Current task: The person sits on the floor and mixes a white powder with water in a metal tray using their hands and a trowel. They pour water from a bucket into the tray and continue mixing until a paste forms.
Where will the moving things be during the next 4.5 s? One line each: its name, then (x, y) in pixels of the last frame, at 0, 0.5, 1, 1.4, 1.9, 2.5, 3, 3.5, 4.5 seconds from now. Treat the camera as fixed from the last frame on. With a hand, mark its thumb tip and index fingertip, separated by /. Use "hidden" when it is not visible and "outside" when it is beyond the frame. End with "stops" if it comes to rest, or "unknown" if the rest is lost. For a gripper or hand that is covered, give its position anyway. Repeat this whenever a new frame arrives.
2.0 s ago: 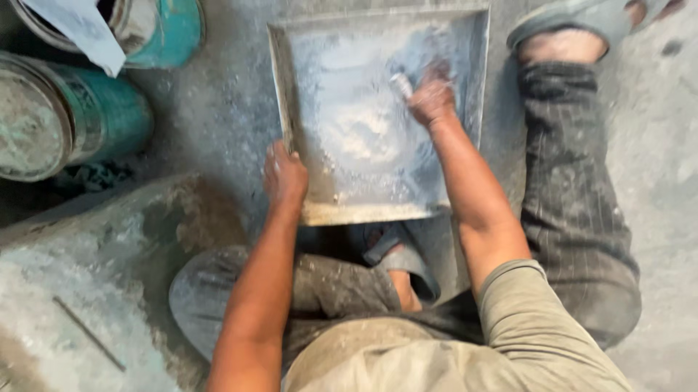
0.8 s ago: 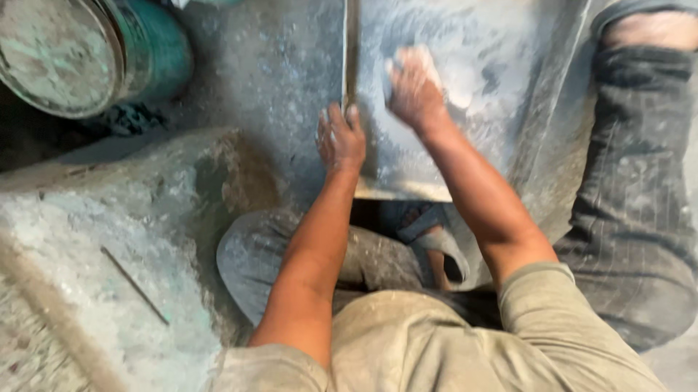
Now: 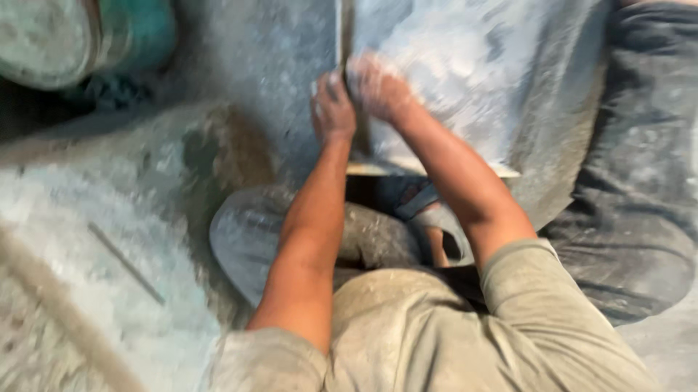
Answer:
right hand: (350, 82)/(345, 62) (406, 12)/outside (473, 40)/(494, 6) (421, 81)/(438, 42) (440, 33)/(460, 6) (389, 4)/outside (379, 124)/(367, 108) (423, 116)/(408, 104) (432, 70)/(421, 64)

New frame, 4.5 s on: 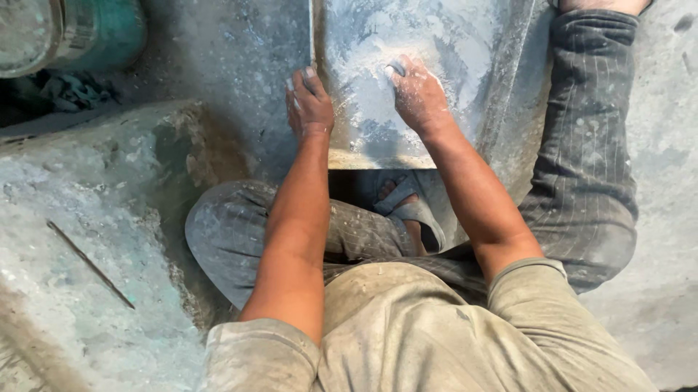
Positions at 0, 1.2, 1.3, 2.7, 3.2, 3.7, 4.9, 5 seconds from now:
flat metal scraper blades: hidden hidden outside hidden hidden outside (99, 301) (99, 301)
left hand: (310, 69)/(306, 72) (306, 75)/(294, 82) (302, 77)/(296, 85) unknown
right hand: (397, 78)/(386, 72) (390, 88)/(385, 81) (385, 86)/(379, 80) (395, 82)/(389, 81) (394, 77)/(392, 76) (398, 72)/(390, 65) (379, 83)/(371, 72) (385, 85)/(380, 81)

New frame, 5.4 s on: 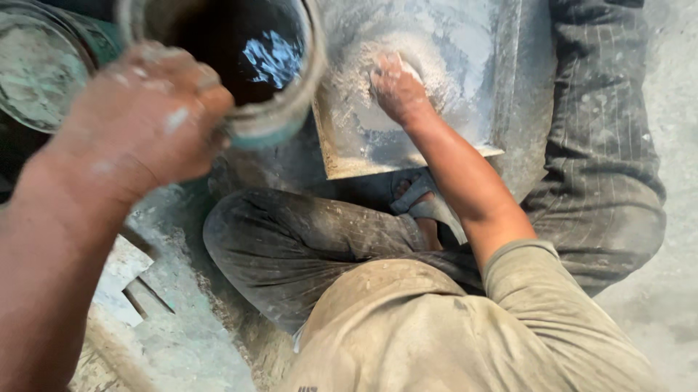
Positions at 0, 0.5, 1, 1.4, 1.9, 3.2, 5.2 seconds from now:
open teal can of water: (227, 60) (285, 103) (300, 108) (306, 110) (309, 106) (312, 103) hidden
left hand: (205, 125)/(202, 112) (301, 195)/(257, 167) (320, 190)/(280, 159) (327, 187)/(287, 160) (335, 181)/(293, 157) (338, 178)/(297, 153) (281, 32)/(226, 21)
right hand: (382, 88)/(379, 82) (384, 109)/(387, 101) (425, 113)/(424, 87) (437, 114)/(445, 76) (433, 114)/(439, 82) (430, 117)/(439, 80) (423, 87)/(418, 50)

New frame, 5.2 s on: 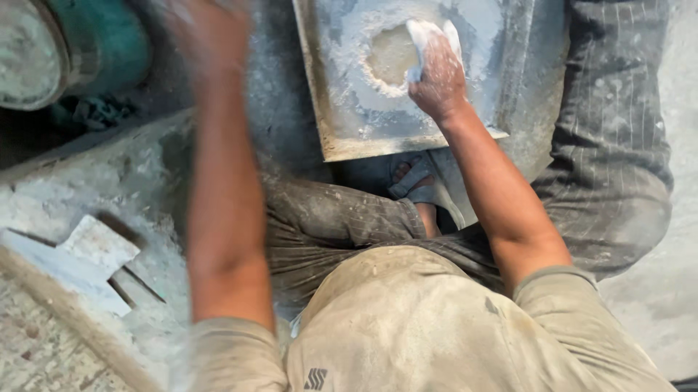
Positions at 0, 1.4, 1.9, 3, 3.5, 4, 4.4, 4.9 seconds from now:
left hand: outside (285, 43)/(286, 58) (298, 69)/(305, 83) (301, 71)/(304, 83) (300, 71)/(302, 86) stops
right hand: (420, 66)/(417, 26) (413, 96)/(407, 71) (430, 60)/(430, 33) (406, 109)/(394, 81) (431, 58)/(430, 41) (388, 63)/(380, 50) (398, 83)/(402, 73) (399, 82)/(383, 65)

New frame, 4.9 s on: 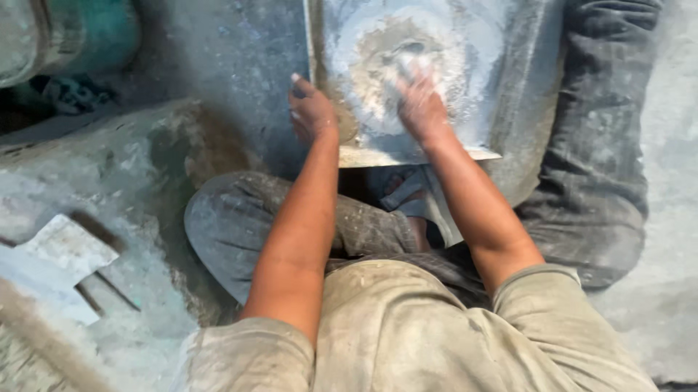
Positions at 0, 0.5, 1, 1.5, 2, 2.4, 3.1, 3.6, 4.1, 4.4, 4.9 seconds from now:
left hand: (294, 71)/(295, 88) (298, 66)/(298, 84) (300, 66)/(304, 79) (303, 68)/(298, 80) (300, 72)/(303, 83) (302, 68)/(305, 78) (302, 69)/(303, 82) stops

